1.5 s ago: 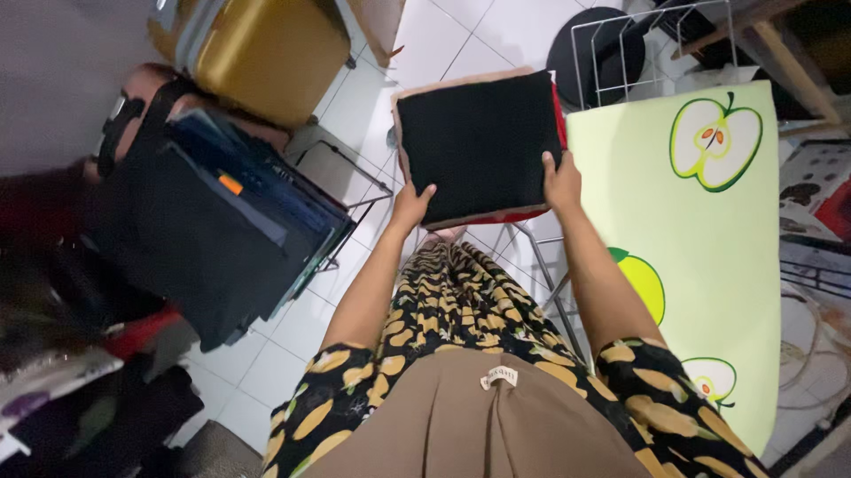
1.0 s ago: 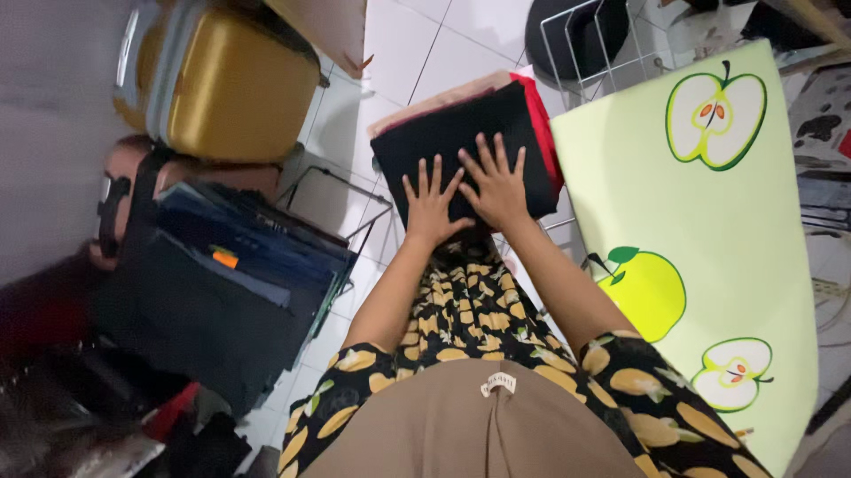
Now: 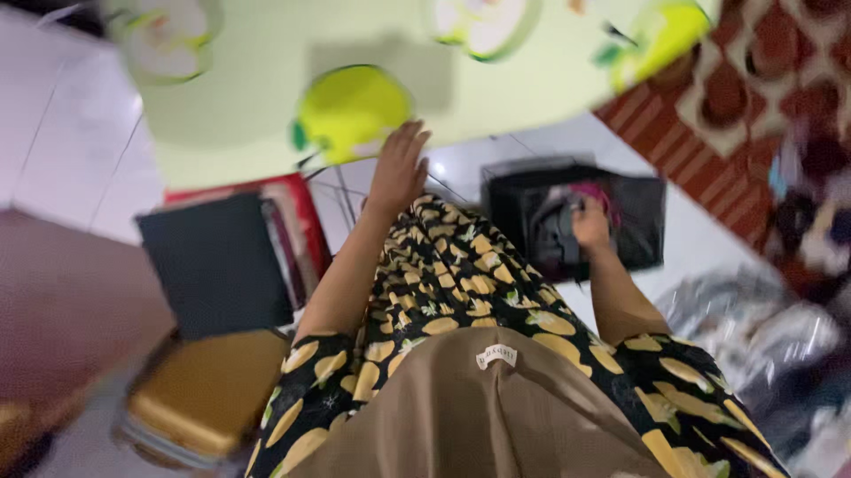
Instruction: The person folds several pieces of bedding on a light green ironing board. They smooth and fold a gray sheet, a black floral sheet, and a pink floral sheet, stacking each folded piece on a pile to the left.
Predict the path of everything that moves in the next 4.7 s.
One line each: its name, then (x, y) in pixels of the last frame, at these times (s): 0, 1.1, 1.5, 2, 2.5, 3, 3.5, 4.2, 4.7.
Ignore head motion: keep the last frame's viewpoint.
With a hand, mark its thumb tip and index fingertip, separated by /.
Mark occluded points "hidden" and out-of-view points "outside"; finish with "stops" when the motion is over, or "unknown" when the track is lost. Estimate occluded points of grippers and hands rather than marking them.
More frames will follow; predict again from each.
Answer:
gray sheet: (558, 228) (597, 195) (594, 178) (592, 108) outside outside (467, 27) outside (544, 26)
left hand: (424, 162)/(425, 134) (591, 118)/(606, 113) (597, 138)/(635, 113) (585, 71)/(605, 58) outside (263, 35)/(245, 21) (374, 28)/(345, 10) outside (378, 91)/(371, 91)
right hand: (571, 202)/(578, 189) (622, 208)/(652, 218) (580, 198)/(598, 192) (595, 148)/(611, 134) outside (664, 51)/outside (555, 32)/outside outside (734, 114)/(721, 79)

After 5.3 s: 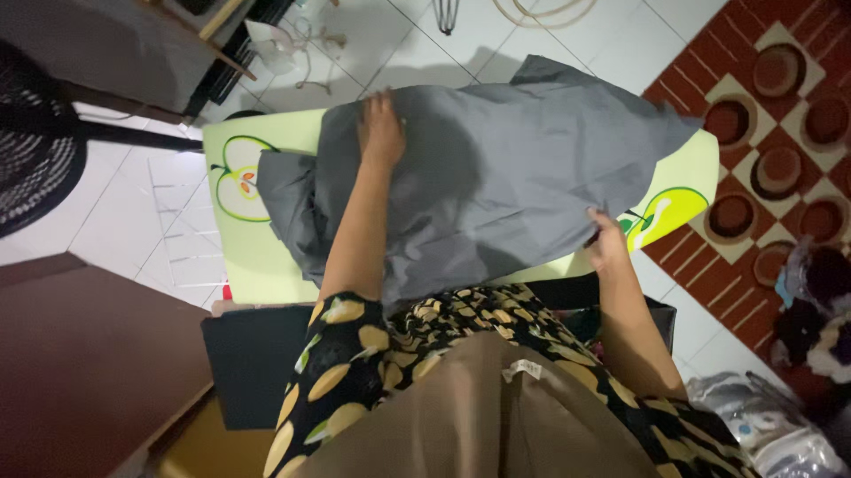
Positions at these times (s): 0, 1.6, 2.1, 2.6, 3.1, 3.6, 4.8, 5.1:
gray sheet: (485, 186) (489, 66) outside (484, 71) outside (473, 118) (495, 91) (493, 92)
left hand: (402, 122)/(381, 91) outside outside (305, 69)/(309, 65) outside (354, 215)/(338, 213) (349, 199)/(335, 190) (343, 200)/(333, 194)
right hand: (588, 211)/(582, 205) outside (692, 2)/outside (678, 47)/(657, 40) outside (629, 159)/(644, 156) (660, 132)/(678, 143) (651, 141)/(679, 147)

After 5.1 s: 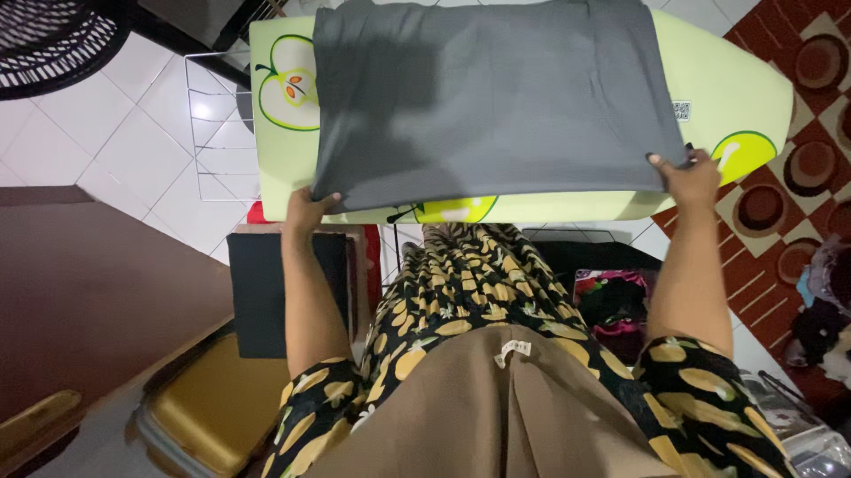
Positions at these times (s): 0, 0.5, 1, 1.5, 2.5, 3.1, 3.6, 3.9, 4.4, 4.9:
gray sheet: (492, 104) (485, 107) (487, 84) outside (498, 111) (468, 125) stops
left hand: (342, 195)/(333, 188) (317, 195)/(295, 204) (339, 112)/(347, 100) outside (332, 205)/(329, 204) (481, 190)/(479, 156) (412, 167)/(391, 146) (335, 151)/(321, 124) (426, 152)/(415, 119) (455, 184)/(453, 147)
right hand: (651, 158)/(679, 165) (687, 184)/(666, 175) (679, 71)/(656, 54) outside (677, 171)/(678, 165) (479, 180)/(482, 146) (504, 150)/(520, 119) (532, 107)/(545, 76) (469, 149)/(475, 113) (490, 186)/(502, 152)

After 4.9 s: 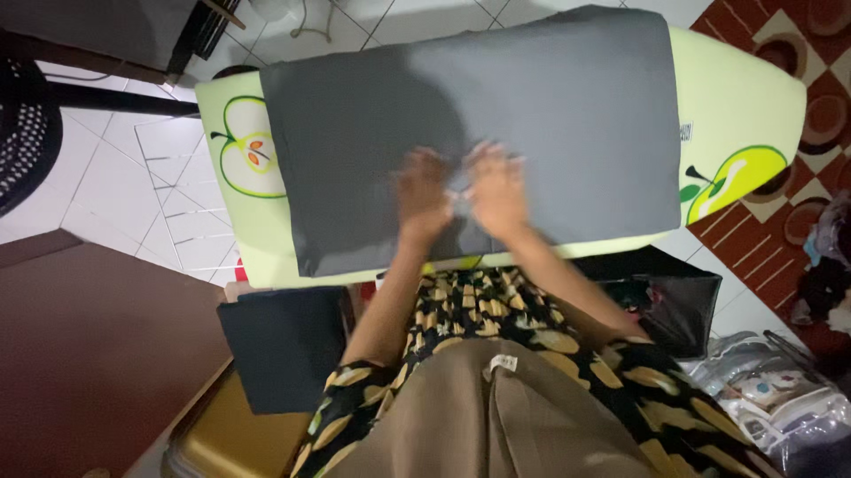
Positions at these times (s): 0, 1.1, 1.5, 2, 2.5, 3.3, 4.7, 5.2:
gray sheet: (479, 143) (490, 116) (495, 144) (478, 176) (466, 121) (459, 126) (460, 208) (436, 168)
left hand: (435, 190)/(430, 152) (329, 205)/(333, 206) (252, 265)/(268, 227) (228, 286)/(236, 256) (229, 97)/(237, 74) (301, 173)/(260, 150) (201, 200)/(213, 171) (253, 142)/(260, 114)
right hand: (473, 190)/(483, 153) (660, 159)/(653, 172) (803, 190)/(770, 162) (835, 217)/(803, 184) (696, 22)/(676, 9) (612, 132)/(644, 99) (741, 132)/(734, 107) (643, 81)/(615, 56)

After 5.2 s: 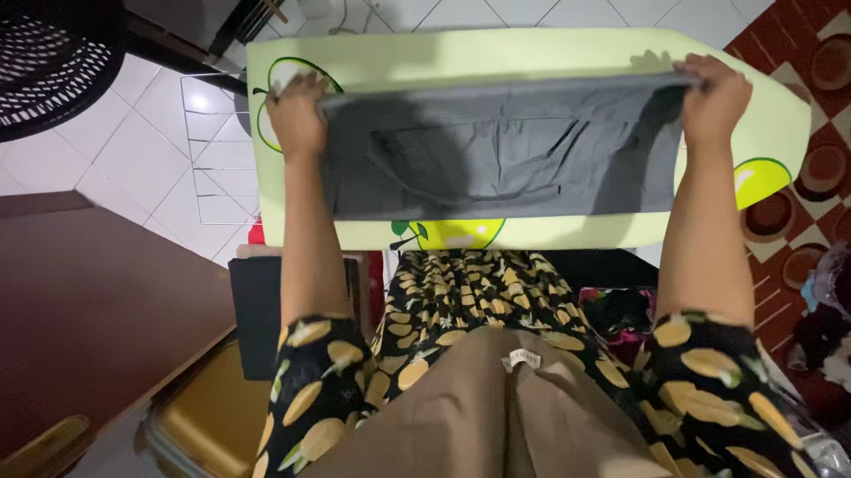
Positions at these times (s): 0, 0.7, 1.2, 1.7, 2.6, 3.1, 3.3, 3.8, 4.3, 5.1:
gray sheet: (499, 149) (474, 176) (474, 176) (474, 176) (471, 170) (409, 173) (403, 174) (419, 173) (497, 172) (486, 183)
left hand: (315, 104)/(327, 77) (345, 220)/(330, 180) (423, 185)/(414, 145) (375, 180)/(332, 159) (534, 203)/(536, 158) (426, 162)/(436, 164) (431, 175)/(427, 169) (468, 174)/(453, 138) (509, 175)/(500, 133) (441, 165)/(429, 155)
right hand: (705, 94)/(681, 66) (642, 200)/(656, 169) (535, 167)/(548, 126) (532, 169)/(551, 135) (610, 162)/(615, 148) (514, 149)/(517, 133) (475, 162)/(483, 126) (501, 170)/(517, 134) (588, 175)/(606, 135) (487, 186)/(494, 149)

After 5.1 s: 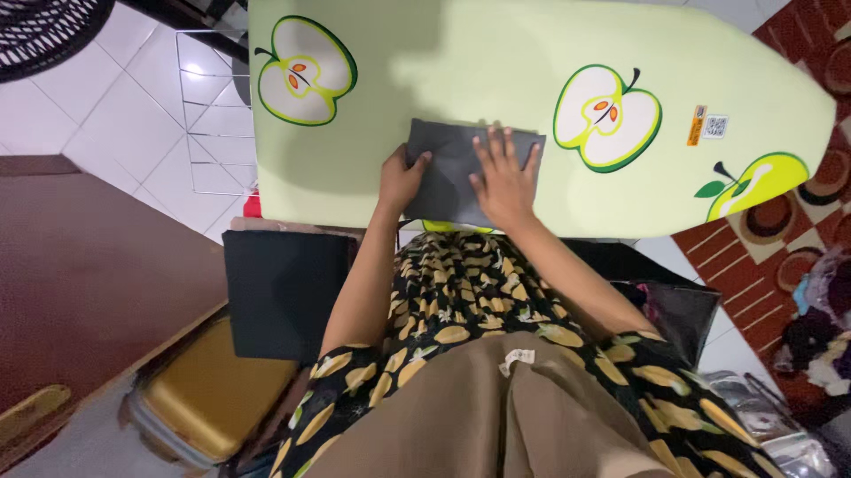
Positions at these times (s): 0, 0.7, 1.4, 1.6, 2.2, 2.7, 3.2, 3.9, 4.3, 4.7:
gray sheet: (472, 173) (446, 184) (368, 196) (342, 220) (176, 307) (175, 327) (192, 288) (192, 288) hidden hidden
black floral sheet with pink trim: (596, 253) (596, 253) (596, 253) (596, 253) (596, 253) (596, 253) (596, 253) (596, 253) (596, 253) (686, 177)
left hand: (427, 153)/(415, 143) (398, 173)/(374, 142) (362, 221)/(351, 219) (329, 241)/(339, 228) (194, 323)/(189, 324) (189, 350)/(165, 364) (214, 284)/(180, 273) (463, 206)/(476, 193) (505, 199)/(513, 190) (535, 184)/(544, 172)
right hand: (473, 175)/(480, 137) (497, 193)/(516, 157) (378, 190)/(393, 175) (349, 216)/(358, 203) (203, 279)/(200, 265) (220, 297)/(214, 281) (336, 222)/(331, 218) (526, 273)/(527, 268) (533, 254)/(532, 251) (522, 231)/(523, 230)

